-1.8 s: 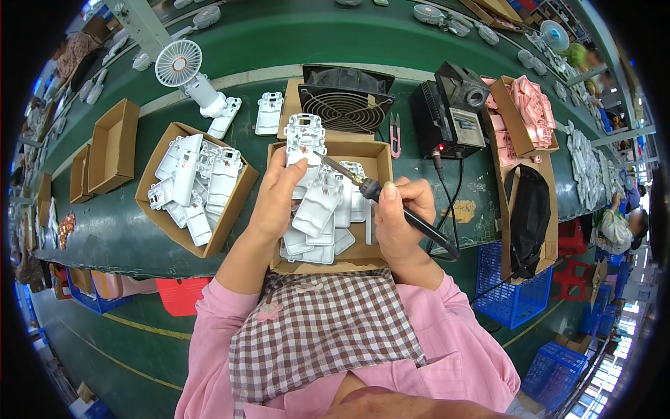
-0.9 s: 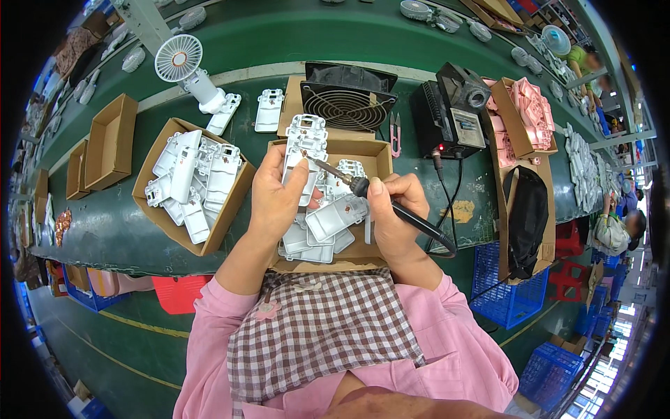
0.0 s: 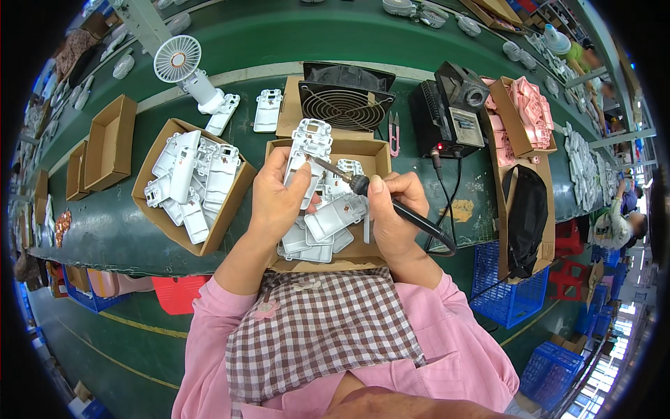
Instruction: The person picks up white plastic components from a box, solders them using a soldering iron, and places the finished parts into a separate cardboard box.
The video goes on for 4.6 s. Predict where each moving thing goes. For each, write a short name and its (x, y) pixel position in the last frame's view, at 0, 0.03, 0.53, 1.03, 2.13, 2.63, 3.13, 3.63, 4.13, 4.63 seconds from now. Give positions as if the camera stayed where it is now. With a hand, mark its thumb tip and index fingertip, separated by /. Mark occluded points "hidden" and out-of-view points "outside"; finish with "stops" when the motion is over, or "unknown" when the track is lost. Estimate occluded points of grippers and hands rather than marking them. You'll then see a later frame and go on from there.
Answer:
black soldering iron: (375, 193) (375, 193) (375, 193) (388, 197) hidden hidden (375, 192) (391, 195) stops
stack of white plastic housings: (308, 157) (308, 157) (308, 157) (304, 148) (305, 164) (308, 166) (311, 166) (312, 181) (300, 174) (300, 174)
stack of white plastic housings: hidden hidden hidden hidden hidden hidden hidden hidden (185, 160) (189, 211)
left hand: (309, 165)/(309, 158) (310, 165)/(309, 159) (308, 165)/(309, 160) (318, 173)/(316, 149) (304, 161)/(313, 158) (308, 163)/(316, 158) (310, 165)/(319, 160) (320, 189)/(310, 176) (187, 175)/(173, 148) (195, 221)/(180, 192)
right hand: (371, 184)/(382, 193) (371, 184)/(381, 193) (370, 183)/(380, 192) (390, 188)/(399, 195) unknown

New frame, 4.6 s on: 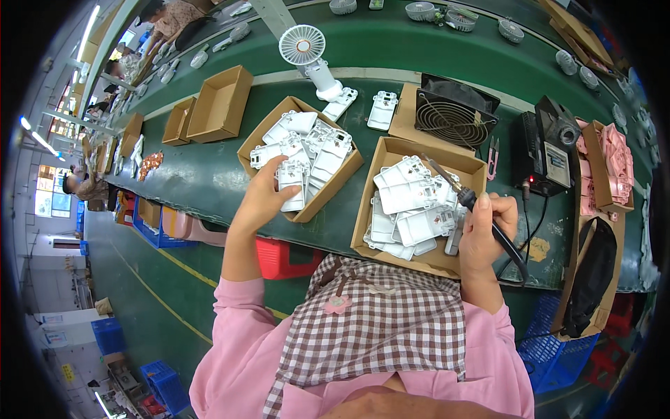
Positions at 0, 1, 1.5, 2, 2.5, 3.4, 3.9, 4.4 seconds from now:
stack of white plastic housings: (291, 180) (295, 154) (329, 162) (328, 165) (370, 150) (403, 158) stops
left hand: (295, 191)/(286, 161) (301, 157)/(284, 141) (334, 171)/(322, 150) (332, 172)/(321, 150) (384, 161)/(391, 151) (416, 172)/(408, 152) stops
right hand: (481, 196)/(486, 209) (477, 195)/(483, 210) (480, 195)/(485, 209) (483, 200)/(489, 212) (493, 205)/(497, 214) (467, 197)/(471, 207) unknown

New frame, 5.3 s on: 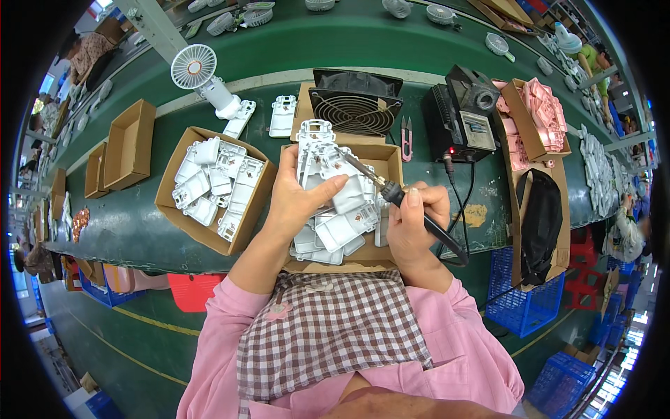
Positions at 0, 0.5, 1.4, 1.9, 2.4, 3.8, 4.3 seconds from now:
black soldering iron: (403, 201) (393, 202) (382, 200) stops
stack of white plastic housings: (318, 156) (307, 157) (305, 154) (310, 159) hidden (311, 159) (315, 158)
left hand: (339, 177)/(317, 150) (313, 168)/(302, 149) (313, 168)/(298, 148) (315, 171)/(303, 150) unknown
right hand: (407, 194)/(411, 201) (393, 193)/(400, 201) (379, 191)/(387, 199) stops

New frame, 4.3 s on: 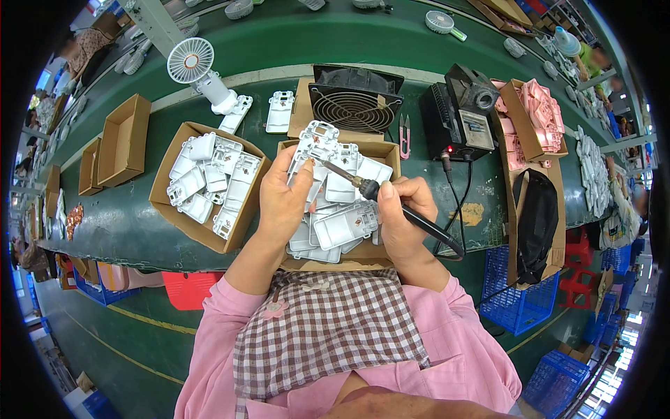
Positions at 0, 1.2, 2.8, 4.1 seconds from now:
black soldering iron: (383, 198) (381, 198) (396, 205) (383, 202)
stack of white plastic housings: (313, 155) (310, 156) (283, 155) (307, 167)
left hand: (312, 162)/(316, 153) (307, 162)/(310, 150) (281, 161)/(284, 150) (311, 167)/(311, 151)
right hand: (382, 188)/(389, 197) (379, 188)/(387, 197) (400, 198)/(405, 205) (381, 192)/(390, 200)

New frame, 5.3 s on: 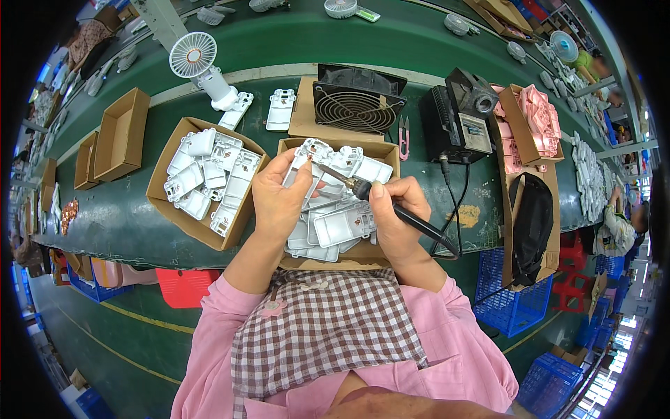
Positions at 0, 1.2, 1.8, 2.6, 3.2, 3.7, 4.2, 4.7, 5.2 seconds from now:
black soldering iron: (377, 197) (391, 199) (412, 203) (469, 222) (449, 223) (444, 211) (422, 219) (491, 231) (436, 236)
cardboard box of soldered white parts: (338, 204) (338, 204) (335, 204) outside (352, 15) (328, 10) stops
empty cardboard box: (120, 135) (120, 135) (120, 135) (120, 135) (120, 135) (125, 129) (112, 137) (254, 192) (346, 255)
left hand: (311, 162)/(314, 151) (310, 167)/(306, 152) (280, 222)/(269, 224) (211, 9)/(206, 30) (320, 19)/(325, 23) (144, 80)/(131, 94) (123, 153)/(116, 153) (209, 275)/(206, 264) (302, 278)/(301, 255)
right hand: (373, 188)/(381, 195) (390, 187)/(395, 197) (416, 190)/(418, 206) (479, 213)/(475, 222) (448, 213)/(452, 217) (453, 204)/(450, 212) (429, 210)/(430, 220) (511, 239)/(495, 242) (443, 228)/(443, 233)

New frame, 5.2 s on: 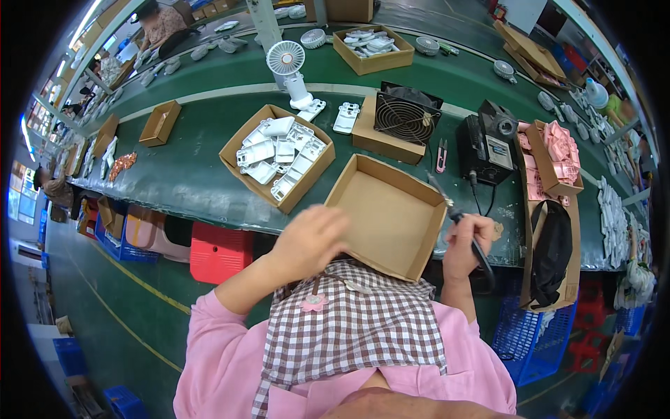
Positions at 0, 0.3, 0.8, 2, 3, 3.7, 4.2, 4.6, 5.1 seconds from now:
black soldering iron: (461, 224) (417, 232) (405, 227) (399, 227) (399, 228) (399, 229) (399, 227) (408, 222) (419, 217)
cardboard box of unsoldered white parts: (276, 157) (275, 157) (257, 153) stops
empty cardboard box: (385, 216) (367, 207) stops
stack of white plastic housings: hidden hidden hidden (260, 172) (265, 169) (268, 153) (266, 154) (244, 124) (272, 128)
left hand: (342, 245)/(347, 219) (293, 202)/(292, 188) (225, 168)/(227, 159) (244, 174)/(247, 167) (270, 166)/(254, 170) (267, 157)/(250, 150) (274, 162)/(256, 142) (253, 126)/(248, 127) (279, 134)/(254, 120)
right hand: (466, 217)/(466, 223) (412, 228)/(420, 225) (399, 221)/(407, 222) (393, 223)/(400, 223) (393, 223)/(400, 223) (393, 225)/(401, 224) (392, 224)/(401, 223) (402, 218)/(409, 219) (413, 211)/(421, 213)

